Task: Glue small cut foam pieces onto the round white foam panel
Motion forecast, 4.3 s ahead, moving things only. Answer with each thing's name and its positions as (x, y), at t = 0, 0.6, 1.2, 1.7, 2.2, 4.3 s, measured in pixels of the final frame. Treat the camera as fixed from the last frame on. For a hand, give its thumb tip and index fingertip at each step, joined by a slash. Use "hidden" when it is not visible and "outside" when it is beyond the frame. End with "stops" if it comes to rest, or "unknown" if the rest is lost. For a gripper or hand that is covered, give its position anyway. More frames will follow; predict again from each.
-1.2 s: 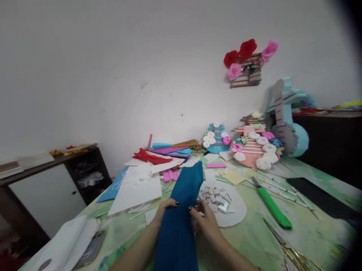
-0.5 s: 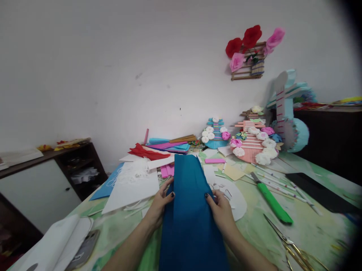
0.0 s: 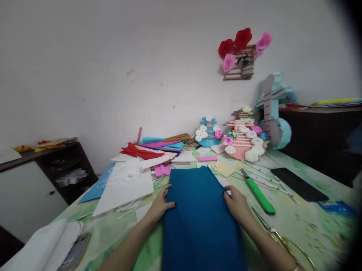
teal blue crepe paper sheet: (201, 220) (203, 221) (207, 224) (206, 226) (207, 222) (198, 225)
left hand: (178, 202)/(173, 184) (179, 202)/(178, 197) (174, 199)/(183, 203) (177, 204)/(177, 206) (174, 199)/(178, 200) unknown
right hand: (225, 192)/(221, 191) (225, 188)/(223, 190) (228, 187)/(226, 190) (229, 181)/(221, 190) (225, 185)/(224, 189) (233, 193)/(234, 194)

